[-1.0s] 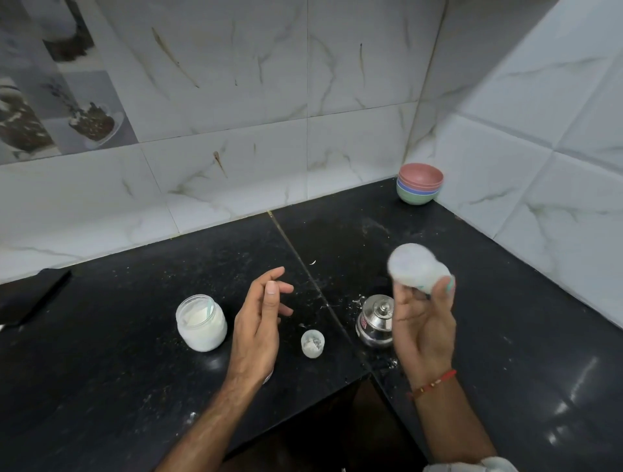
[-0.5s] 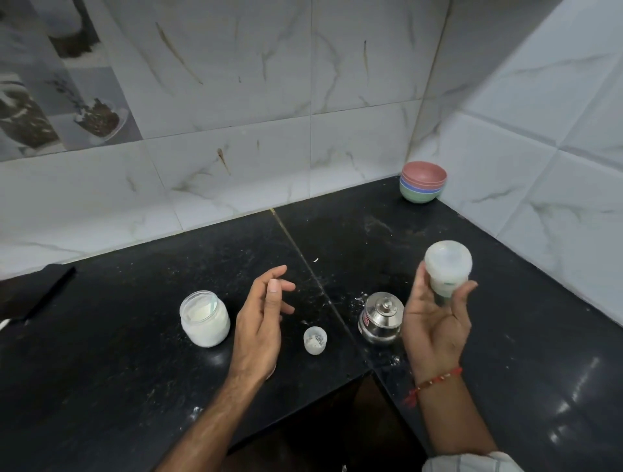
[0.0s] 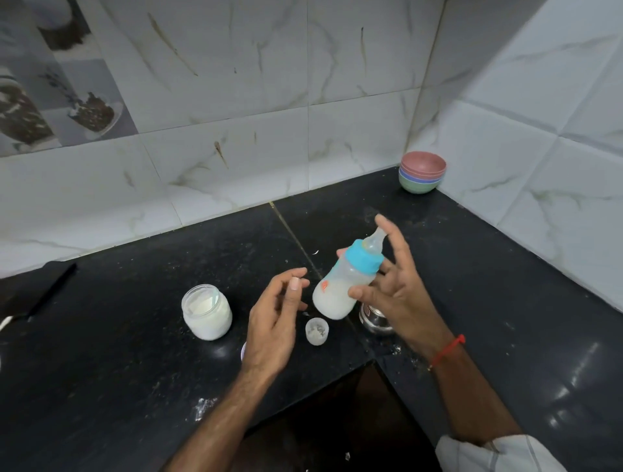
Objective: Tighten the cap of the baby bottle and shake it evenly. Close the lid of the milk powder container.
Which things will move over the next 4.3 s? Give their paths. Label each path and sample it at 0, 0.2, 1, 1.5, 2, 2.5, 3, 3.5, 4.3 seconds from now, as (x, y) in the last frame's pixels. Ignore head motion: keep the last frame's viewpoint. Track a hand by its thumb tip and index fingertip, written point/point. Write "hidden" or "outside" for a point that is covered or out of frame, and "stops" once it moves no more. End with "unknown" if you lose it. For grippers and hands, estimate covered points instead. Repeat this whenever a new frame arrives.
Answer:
baby bottle with blue collar: (349, 278) (353, 262) (348, 264) (321, 262) (315, 266) stops
glass jar of milk powder: (206, 313) (206, 313) (206, 313) (206, 313) (206, 313) (205, 309) (224, 307) (259, 315) (272, 334)
lavender jar lid: (244, 351) (244, 351) (244, 351) (244, 351) (244, 351) (252, 345) (255, 271) (254, 291) (271, 319)
left hand: (296, 276)/(306, 270) (318, 290)/(324, 275) (292, 290)/(295, 279) (271, 292)/(273, 281) (244, 299)/(235, 279) (232, 310)/(178, 295) (249, 324)/(216, 288) (286, 337)/(253, 280) (299, 366)/(274, 295)
right hand: (345, 293)/(375, 219) (353, 267)/(383, 194) (338, 267)/(358, 215) (318, 273)/(326, 229) (307, 270)/(325, 233) (260, 375)/(242, 342) (263, 302)/(280, 277) (271, 323)/(279, 264) (288, 348)/(283, 290)

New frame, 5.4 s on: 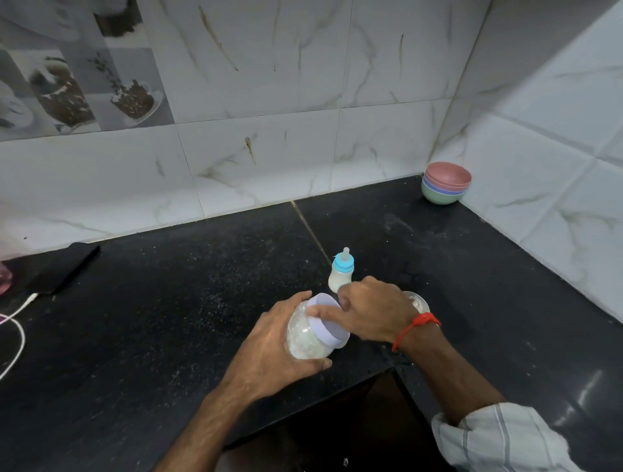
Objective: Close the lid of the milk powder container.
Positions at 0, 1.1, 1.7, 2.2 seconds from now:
glass jar of milk powder: (309, 334) (308, 338) (298, 335) (283, 309)
lavender jar lid: (329, 320) (328, 322) (316, 321) (288, 289)
left hand: (333, 368)/(311, 290) (334, 368)/(315, 295) (323, 366)/(305, 298) (309, 328)/(270, 282)
right hand: (309, 307)/(347, 312) (310, 330)/(304, 294) (297, 325)/(303, 295) (342, 275)/(334, 279)

